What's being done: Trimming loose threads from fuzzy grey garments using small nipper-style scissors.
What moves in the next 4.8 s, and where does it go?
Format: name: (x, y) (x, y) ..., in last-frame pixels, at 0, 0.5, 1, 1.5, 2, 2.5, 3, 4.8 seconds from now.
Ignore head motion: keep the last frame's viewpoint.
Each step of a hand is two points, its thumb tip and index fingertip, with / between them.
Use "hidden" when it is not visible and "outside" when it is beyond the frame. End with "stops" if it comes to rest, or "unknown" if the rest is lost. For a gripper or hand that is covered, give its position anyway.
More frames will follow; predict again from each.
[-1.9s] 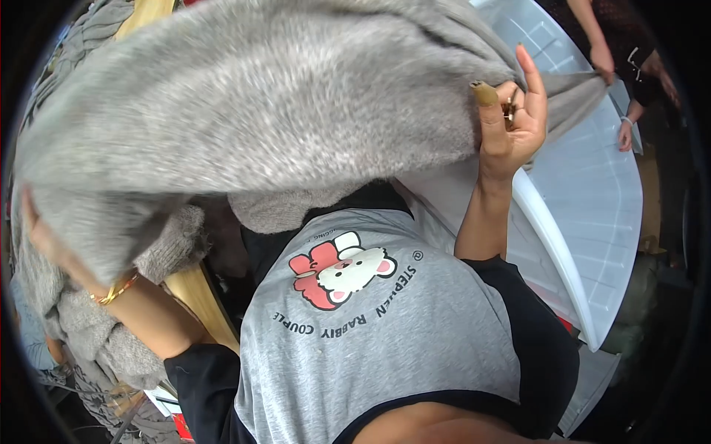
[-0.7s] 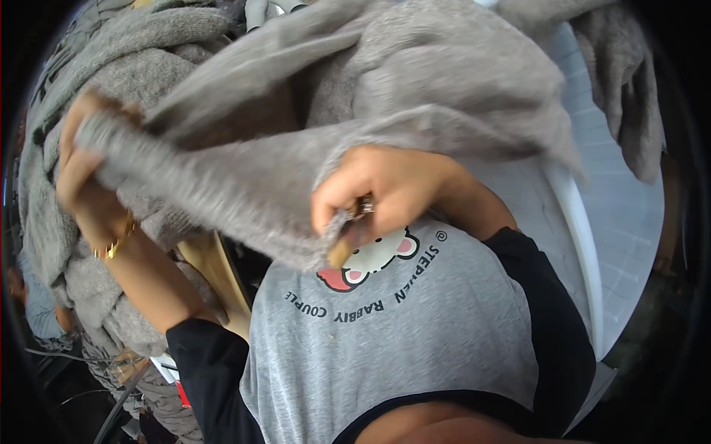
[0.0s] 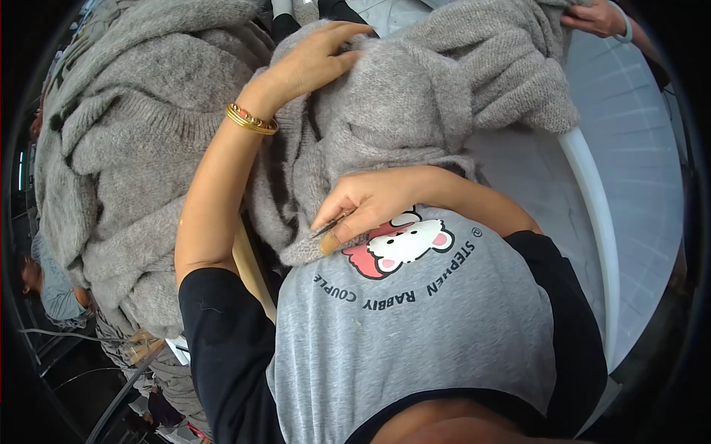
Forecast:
small black thread nippers: (333, 223) (458, 211) (610, 197) (676, 181) (488, 75) (534, 38) hidden hidden
fuzzy grey cardigan with jewel buttons: (367, 122) (367, 155) (377, 180) (380, 167) (345, 156) (358, 153) (374, 95) (353, 129)
left hand: (362, 58)/(363, 33) (374, 232)/(377, 220) (371, 129)/(374, 131) (273, 100)/(276, 64) (282, 134)/(281, 98) (370, 152)/(378, 114) (295, 82)/(302, 83) (267, 96)/(275, 73)
right hand: (337, 248)/(322, 245) (438, 149)/(423, 136) (600, 221)/(595, 246) (650, 183)/(660, 163) (465, 74)/(452, 39) (497, 54)/outside unknown

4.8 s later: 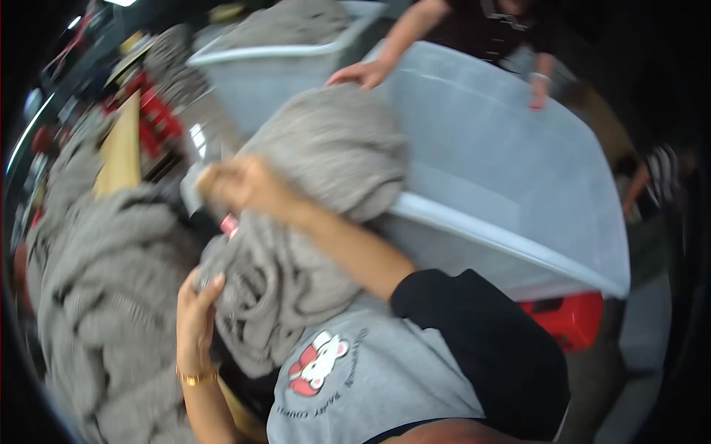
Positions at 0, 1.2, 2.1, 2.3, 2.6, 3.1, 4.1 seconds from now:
small black thread nippers: hidden (251, 228) (233, 242) (229, 248) (227, 253) stops
fuzzy grey cardigan with jewel buttons: (278, 283) (251, 300) (253, 300) (252, 299) (246, 302) (240, 306) (243, 307)
left hand: (222, 276)/(221, 260) (207, 260)/(208, 241) (203, 259)/(203, 256) (203, 260)/(202, 254) (193, 262)/(192, 254) (190, 265)/(189, 256) (192, 258)/(194, 254)
right hand: (213, 187)/(210, 181) (237, 244)/(237, 241) (236, 252)/(225, 242) (235, 257)/(219, 243) (231, 263)/(208, 252) (232, 262)/(206, 253) (229, 262)/(204, 259)

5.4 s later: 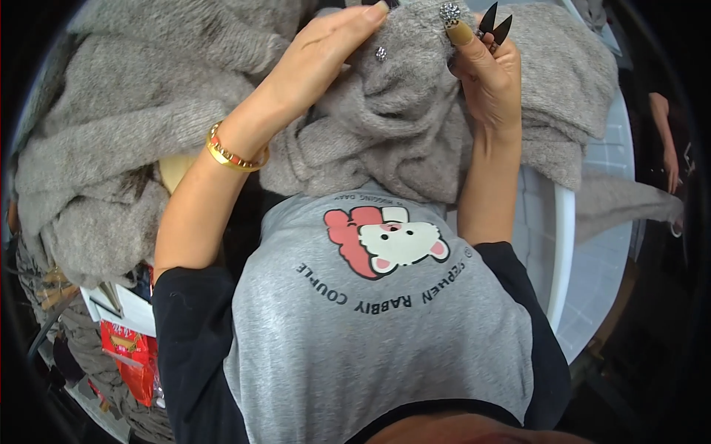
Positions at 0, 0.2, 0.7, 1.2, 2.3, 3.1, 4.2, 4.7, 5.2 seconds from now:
small black thread nippers: (492, 33) (521, 47) (534, 59) (496, 53) (436, 62) (580, 95) (567, 82) (477, 45) (432, 49)
fuzzy grey cardigan with jewel buttons: (383, 122) (387, 117) (389, 115) (384, 118) (374, 133) (394, 130) (406, 131) (386, 121) (382, 125)
left hand: (377, 9)/(391, 15) (341, 3)/(370, 25) (387, 39)/(409, 19) (395, 9)/(402, 4) (400, 13)/(401, 15) (380, 48)/(378, 63) (411, 46)/(408, 50) (380, 13)/(383, 9) (379, 11)/(393, 11)
right hand: (462, 39)/(455, 35) (489, 36)/(486, 36) (503, 47)/(507, 58) (471, 46)/(470, 26) (411, 77)/(405, 40) (552, 80)/(542, 60) (535, 63)/(524, 40) (461, 42)/(459, 19) (414, 63)/(402, 28)

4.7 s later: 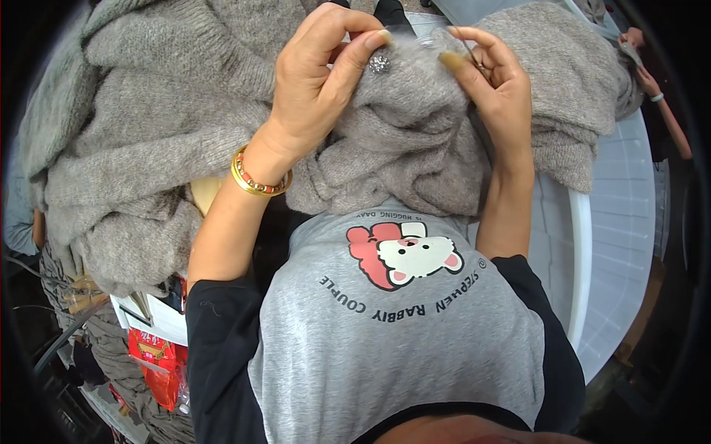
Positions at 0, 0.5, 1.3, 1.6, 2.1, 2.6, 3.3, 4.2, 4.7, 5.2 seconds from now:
small black thread nippers: (473, 58) (428, 68) (410, 67) (467, 74) (544, 73) (542, 68) (441, 81) (564, 82) (570, 105) (575, 96)
fuzzy grey cardigan with jewel buttons: (394, 139) (387, 143) (384, 150) (383, 144) (400, 140) (399, 138) (393, 148) (399, 143) (373, 123) (195, 16)
left hand: (376, 40)/(379, 36) (370, 41)/(384, 39) (392, 37)/(400, 41) (372, 45)/(384, 51) (394, 87)/(404, 79) (390, 74)/(402, 64) (388, 63)/(392, 55) (399, 65)/(360, 38) (403, 75)/(398, 59) unknown
right hand: (457, 56)/(454, 34) (413, 83)/(399, 51) (407, 85)/(398, 57) (435, 88)/(424, 65) (530, 71)/(524, 53) (523, 59)/(514, 54) (436, 90)/(424, 58) (566, 99)/(536, 54) (560, 98)/(541, 66) (559, 88)/(545, 55)

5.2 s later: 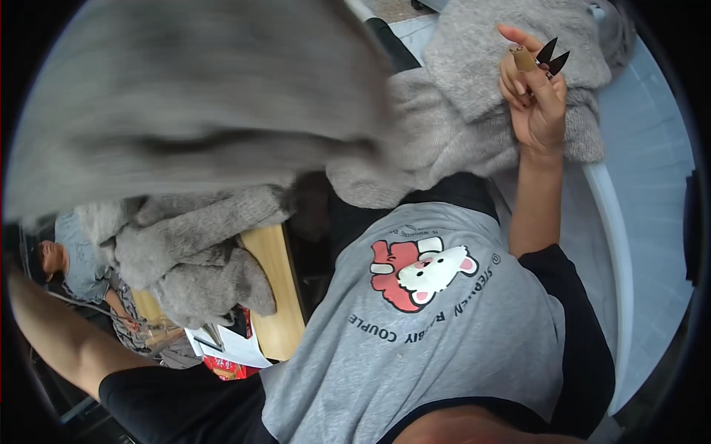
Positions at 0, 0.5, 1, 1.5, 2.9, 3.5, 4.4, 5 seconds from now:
small black thread nippers: (549, 62) (559, 87) (644, 142) (616, 101) hidden (322, 262) (547, 128) (488, 125)
fuzzy grey cardigan with jewel buttons: (211, 100) (186, 128) stops
fuzzy grey cardigan with jewel buttons: (500, 61) (500, 61) (536, 59) (389, 27) (445, 80) (551, 136) (426, 122) (386, 144)
left hand: (32, 177)/(35, 161) (88, 81)/(80, 74) (501, 74)/(490, 47) (148, 55)/(165, 22) (206, 89)/(228, 71) (480, 133)/(486, 94) (213, 108)/(226, 94) (236, 126)/(260, 103)
right hand: (527, 62)/(504, 32) (533, 74)/(516, 44) (629, 111)/(618, 65) (595, 79)/(599, 50) (537, 79)/(536, 82) (316, 288)/(326, 280) (524, 115)/(535, 80) (350, 72)/(317, 55)

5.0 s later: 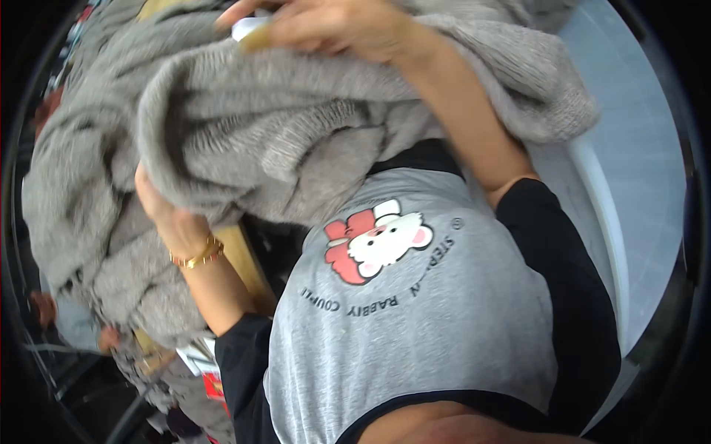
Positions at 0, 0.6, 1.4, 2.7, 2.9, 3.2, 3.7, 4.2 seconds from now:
small black thread nippers: (409, 69) (339, 90) (342, 45) outside (262, 62) (252, 66) (203, 78) (207, 94)
fuzzy grey cardigan with jewel buttons: (294, 117) (260, 147) (323, 126) (235, 134) (235, 139) (245, 140) (195, 147) (184, 163)
left hand: (160, 146)/(177, 116) (142, 125)/(152, 101) (348, 102)/(304, 111) (202, 108)/(204, 88) (205, 108)/(207, 92) (208, 112)/(206, 94) (166, 108)/(167, 103) (159, 130)/(156, 126)
right hand: (236, 55)/(210, 50) (343, 120)/(329, 96) (327, 66)/(315, 56) (286, 14)/(278, 9) (258, 79)/(222, 58) (252, 82)/(223, 74) (203, 94)/(186, 87) (217, 101)/(190, 106)

